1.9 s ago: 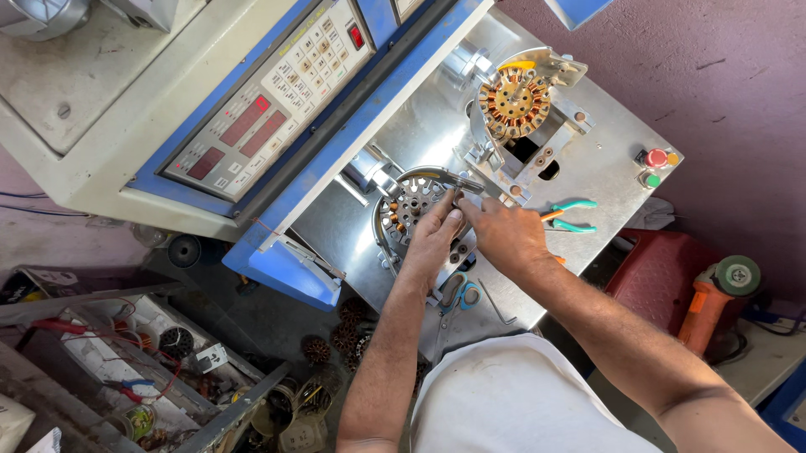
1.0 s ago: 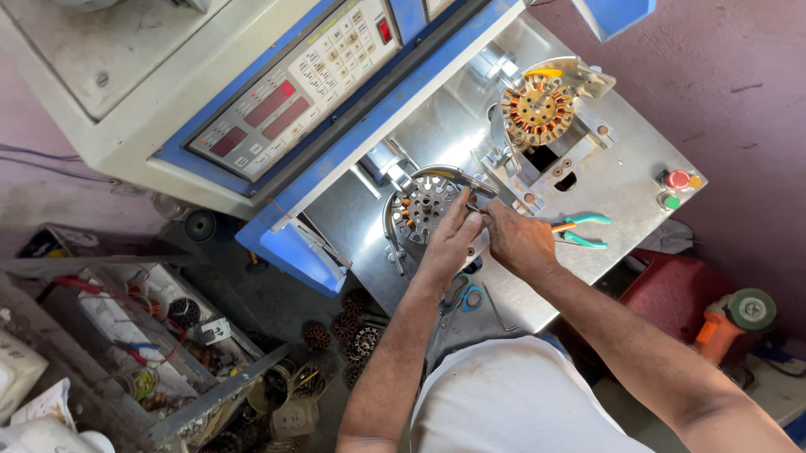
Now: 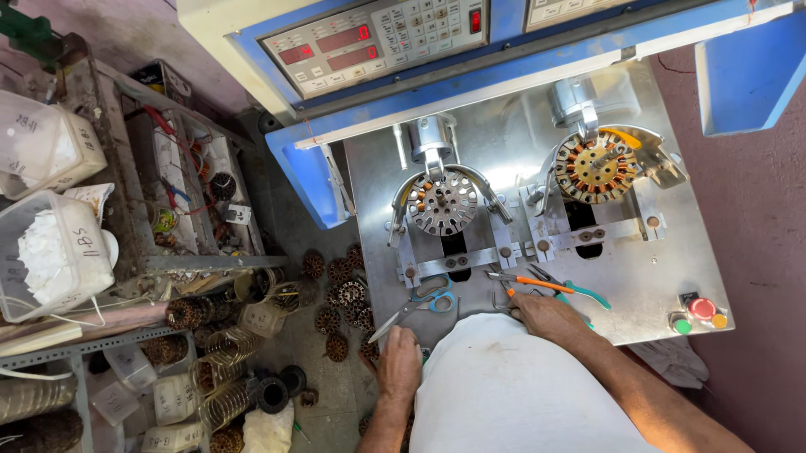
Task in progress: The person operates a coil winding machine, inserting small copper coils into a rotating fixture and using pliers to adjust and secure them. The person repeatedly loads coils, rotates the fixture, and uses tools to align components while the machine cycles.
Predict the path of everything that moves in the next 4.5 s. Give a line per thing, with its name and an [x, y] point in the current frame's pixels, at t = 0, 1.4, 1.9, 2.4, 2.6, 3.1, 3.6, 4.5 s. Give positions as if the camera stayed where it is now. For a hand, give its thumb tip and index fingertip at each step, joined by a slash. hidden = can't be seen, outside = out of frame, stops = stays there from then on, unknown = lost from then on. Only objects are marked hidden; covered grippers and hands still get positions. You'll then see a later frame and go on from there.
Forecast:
left hand: [417, 341]/[411, 335] [425, 362]/[401, 337] [425, 358]/[404, 336] stops
right hand: [513, 313]/[519, 310] [513, 306]/[520, 301] [514, 313]/[511, 303] [504, 309]/[506, 301] stops

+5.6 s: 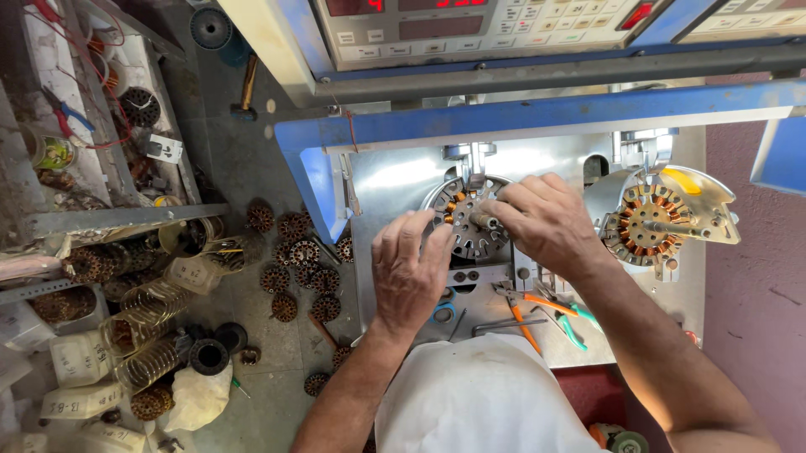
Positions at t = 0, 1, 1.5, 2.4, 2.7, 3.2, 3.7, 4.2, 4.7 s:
thin metal pick tool: hidden hidden hidden [552, 326] [543, 325] [556, 337] [508, 206] [483, 200] [487, 204]
left hand: [451, 237]/[446, 226] [453, 212]/[450, 204] [461, 211]/[453, 206] [468, 215]/[467, 207] [463, 216]/[464, 211] [473, 214]/[469, 207] [471, 213]/[461, 197] stops
right hand: [504, 210]/[487, 204] [478, 204]/[465, 195] [508, 218]/[509, 209] [565, 337]/[567, 334] [547, 333]/[551, 330] [555, 347]/[567, 344] [540, 230]/[533, 211] [527, 215]/[506, 202] [536, 222]/[511, 207]

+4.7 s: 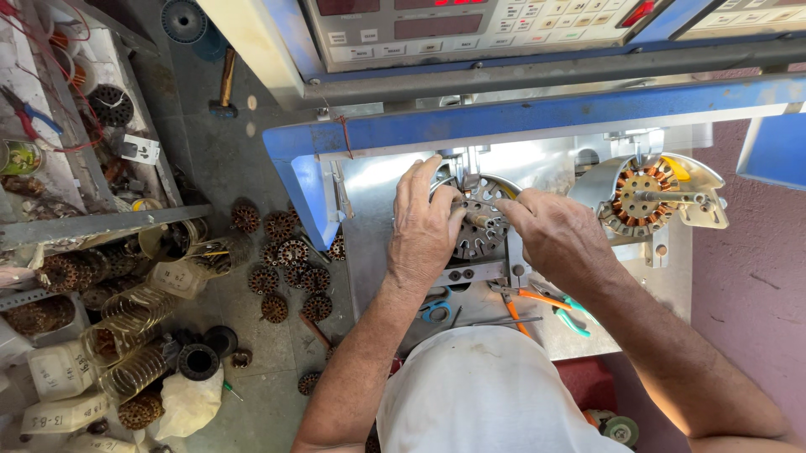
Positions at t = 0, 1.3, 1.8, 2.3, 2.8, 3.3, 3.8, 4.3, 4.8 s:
thin metal pick tool: [481, 203] [494, 213] [498, 220] [500, 219] [486, 206] [472, 202] [472, 199] stops
right hand: [531, 220]/[505, 206] [529, 223]/[513, 209] [529, 230]/[513, 215] [524, 231]/[510, 212] [529, 218]/[502, 201] [518, 214]/[487, 198] [517, 213]/[489, 197] [526, 216]/[495, 197] [517, 219]/[488, 195]

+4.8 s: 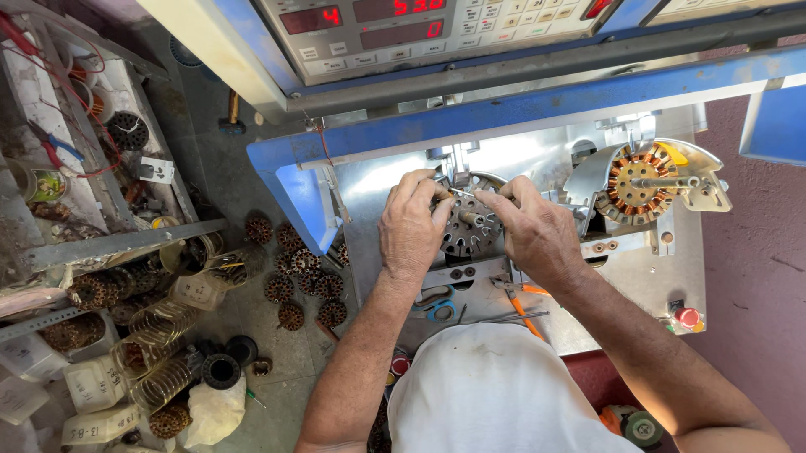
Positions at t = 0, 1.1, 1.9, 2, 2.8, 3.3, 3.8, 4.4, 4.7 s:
thin metal pick tool: [465, 193] [511, 203] [581, 302] [584, 318] [549, 320] [545, 329] [545, 329] hidden hidden
left hand: [453, 202]/[443, 200] [441, 199]/[445, 196] [451, 236]/[451, 198] [441, 247]/[431, 207] [412, 369]/[392, 362] [414, 380]/[389, 354] [412, 379]/[383, 348] [412, 380]/[389, 350] [412, 381]/[391, 349]
right hand: [511, 214]/[481, 192] [548, 232]/[530, 205] [610, 330]/[590, 303] [612, 341]/[589, 313] [573, 339]/[554, 321] [572, 344]/[554, 321] [567, 344]/[554, 326] stops

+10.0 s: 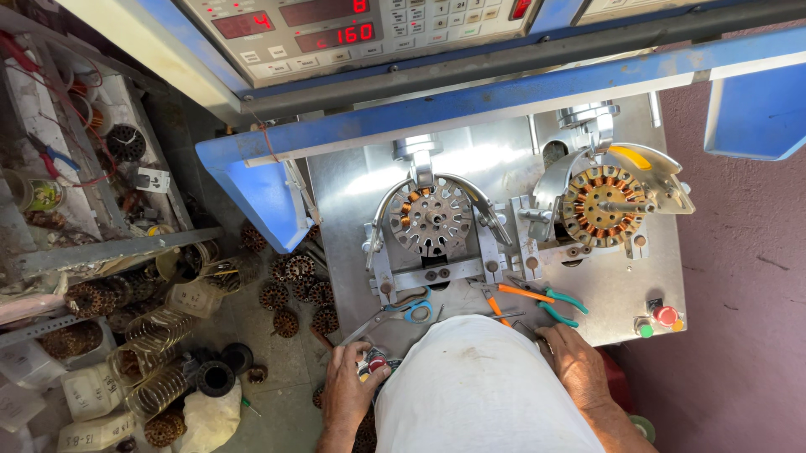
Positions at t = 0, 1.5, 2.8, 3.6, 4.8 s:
right hand: [543, 347]/[541, 334] [458, 201]/[426, 199] [539, 348]/[521, 326] [538, 350]/[517, 324] [553, 356]/[539, 330]

